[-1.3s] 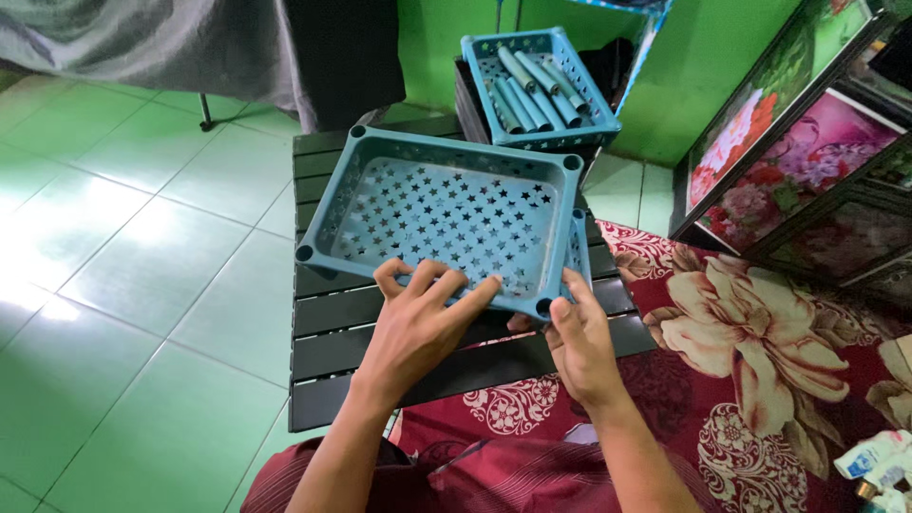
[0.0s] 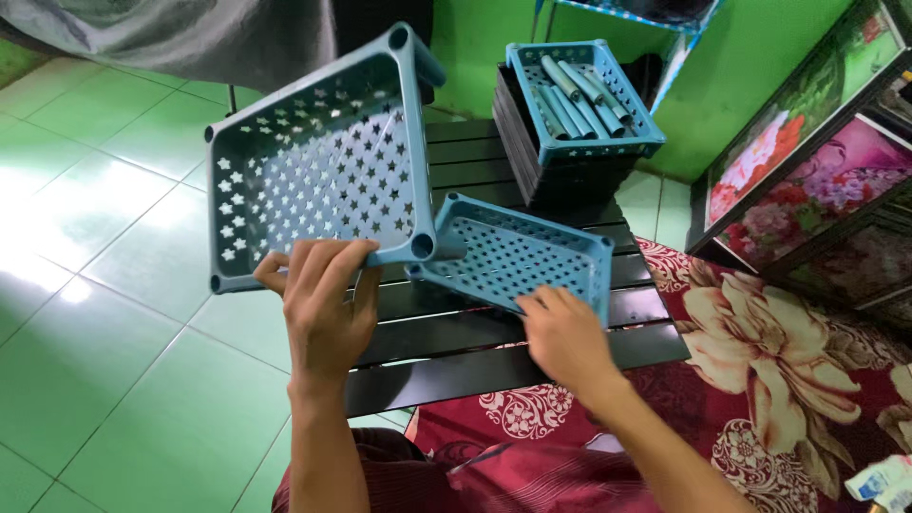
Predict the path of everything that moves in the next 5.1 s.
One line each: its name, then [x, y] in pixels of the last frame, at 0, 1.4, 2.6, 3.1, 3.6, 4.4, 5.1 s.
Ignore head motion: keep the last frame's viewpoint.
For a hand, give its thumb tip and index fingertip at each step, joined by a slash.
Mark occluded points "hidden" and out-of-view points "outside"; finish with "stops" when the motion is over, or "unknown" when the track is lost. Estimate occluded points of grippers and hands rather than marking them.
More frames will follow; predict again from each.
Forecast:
blue perforated plastic tray: [316, 174] [412, 151] stops
blue perforated plastic tray: [516, 262] [476, 237] [516, 241] [477, 258] [446, 221] stops
short blue plastic leg tube: hidden hidden [472, 351] [551, 319] [523, 260] [508, 271] [514, 277]
short blue plastic leg tube: hidden hidden hidden [548, 355] [514, 319] hidden hidden
left hand: [380, 263]/[369, 245] [508, 321]/[512, 301] [568, 181]/[548, 163] [447, 187]/[428, 195] [480, 232]/[469, 200] [479, 274]/[496, 258] [483, 279]/[499, 258]
right hand: [525, 321]/[520, 304] [630, 279]/[582, 289] [647, 129]/[613, 172] [593, 269]/[563, 305] [537, 230]/[540, 273] [522, 233]/[520, 264] [519, 248]/[537, 293]

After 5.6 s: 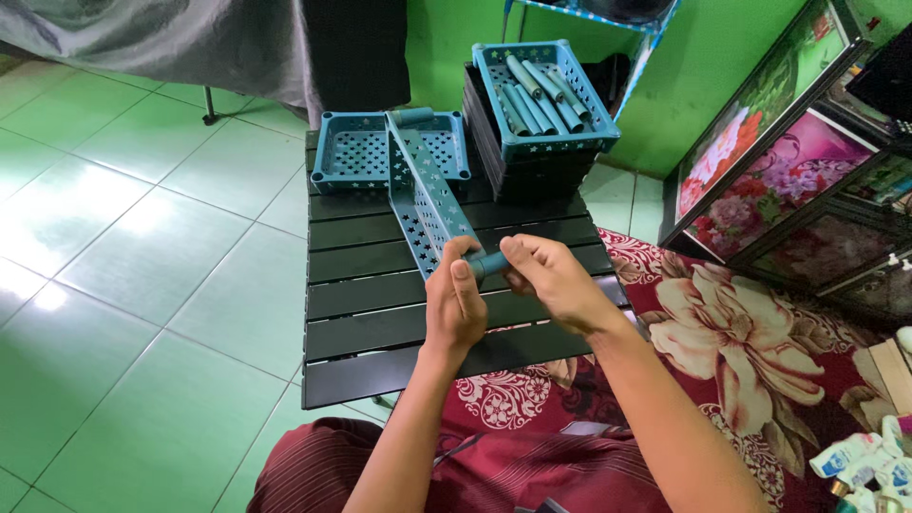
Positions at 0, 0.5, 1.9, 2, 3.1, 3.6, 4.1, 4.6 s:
short blue plastic leg tube: [492, 264] [490, 262] [498, 257] [497, 258] [498, 258] [541, 231] [584, 140] [565, 124]
left hand: [458, 262]/[477, 247] [456, 261]/[476, 247] [456, 257]/[475, 244] [458, 257]/[476, 243] [462, 258]/[477, 245] [470, 257]/[482, 243] [484, 279]/[481, 258] [483, 289]/[476, 264]
right hand: [505, 243]/[506, 270] [515, 252]/[502, 264] [516, 256]/[501, 247] [517, 249]/[498, 247] [508, 251]/[498, 251] [556, 239]/[548, 228] [585, 153]/[589, 144] [576, 116]/[573, 104]

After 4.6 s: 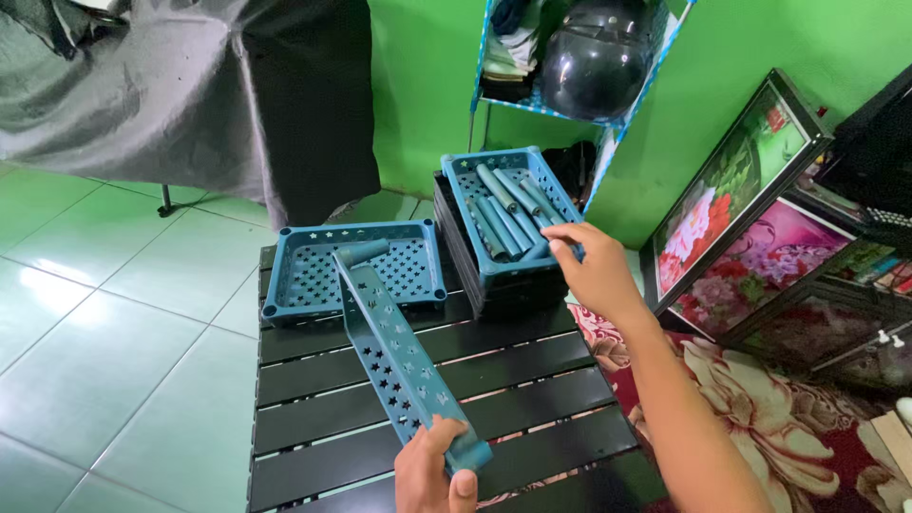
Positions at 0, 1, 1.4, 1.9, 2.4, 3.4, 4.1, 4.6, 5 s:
blue perforated plastic tray: [399, 356] [370, 387] [385, 391] [405, 396] [412, 438] [438, 429] [424, 434] [396, 432] [382, 415]
short blue plastic leg tube: hidden [471, 492] [503, 484] [520, 457] [536, 432] [535, 393] [550, 411] [521, 403] [519, 401]
left hand: [468, 472]/[458, 424] [412, 466]/[416, 432] [477, 464]/[462, 431] [547, 503]/[514, 432] [251, 433]/[258, 379] [305, 495]/[307, 439] [299, 409]/[288, 389] [491, 454]/[476, 411] [494, 453]/[477, 402]
right hand: [553, 242]/[549, 228] [503, 443]/[496, 432] outside/[490, 427] [513, 476]/[510, 453] [508, 486]/[494, 424] [536, 395]/[535, 375] [541, 430]/[545, 410] [520, 417]/[524, 395] [495, 385]/[537, 407]

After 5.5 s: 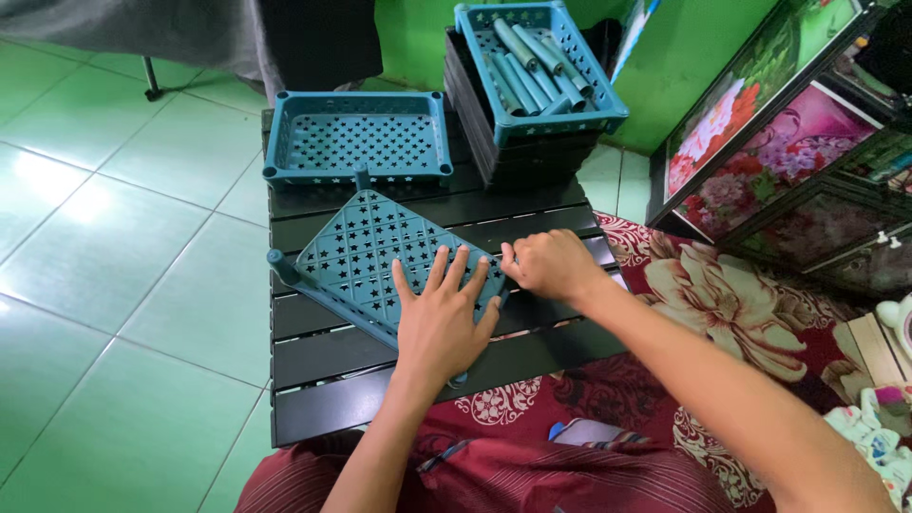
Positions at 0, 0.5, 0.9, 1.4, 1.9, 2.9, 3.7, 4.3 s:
right hand: [503, 253]/[528, 265] [495, 258]/[528, 284] [501, 263]/[529, 268] [532, 251]/[528, 242] [503, 229]/[533, 255] [516, 264]/[519, 251] [518, 269]/[517, 249] [511, 263]/[523, 249]

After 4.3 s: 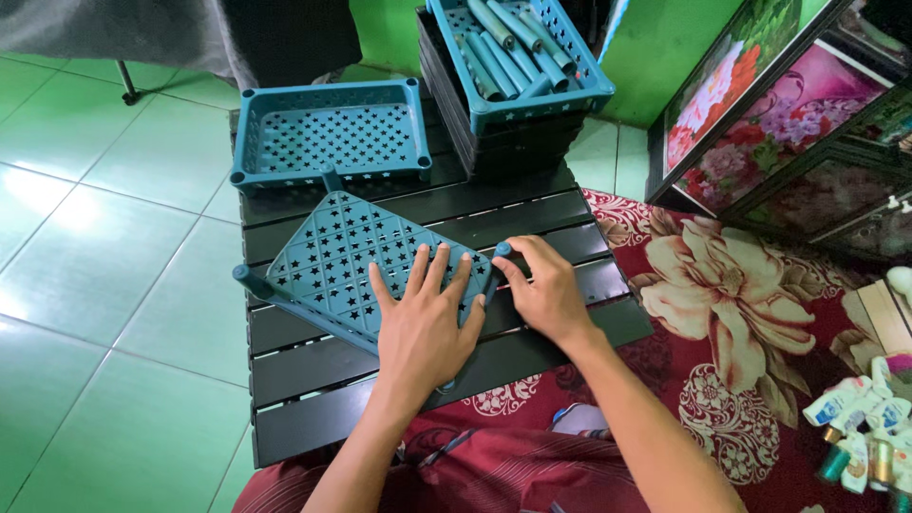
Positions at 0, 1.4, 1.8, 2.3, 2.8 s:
short blue plastic leg tube: [502, 254] [501, 255] [500, 255] [500, 255] [533, 228]
right hand: [497, 259]/[508, 243] [497, 267]/[498, 235] [500, 265]/[498, 242] [495, 275]/[511, 224] [548, 234]/[517, 211]

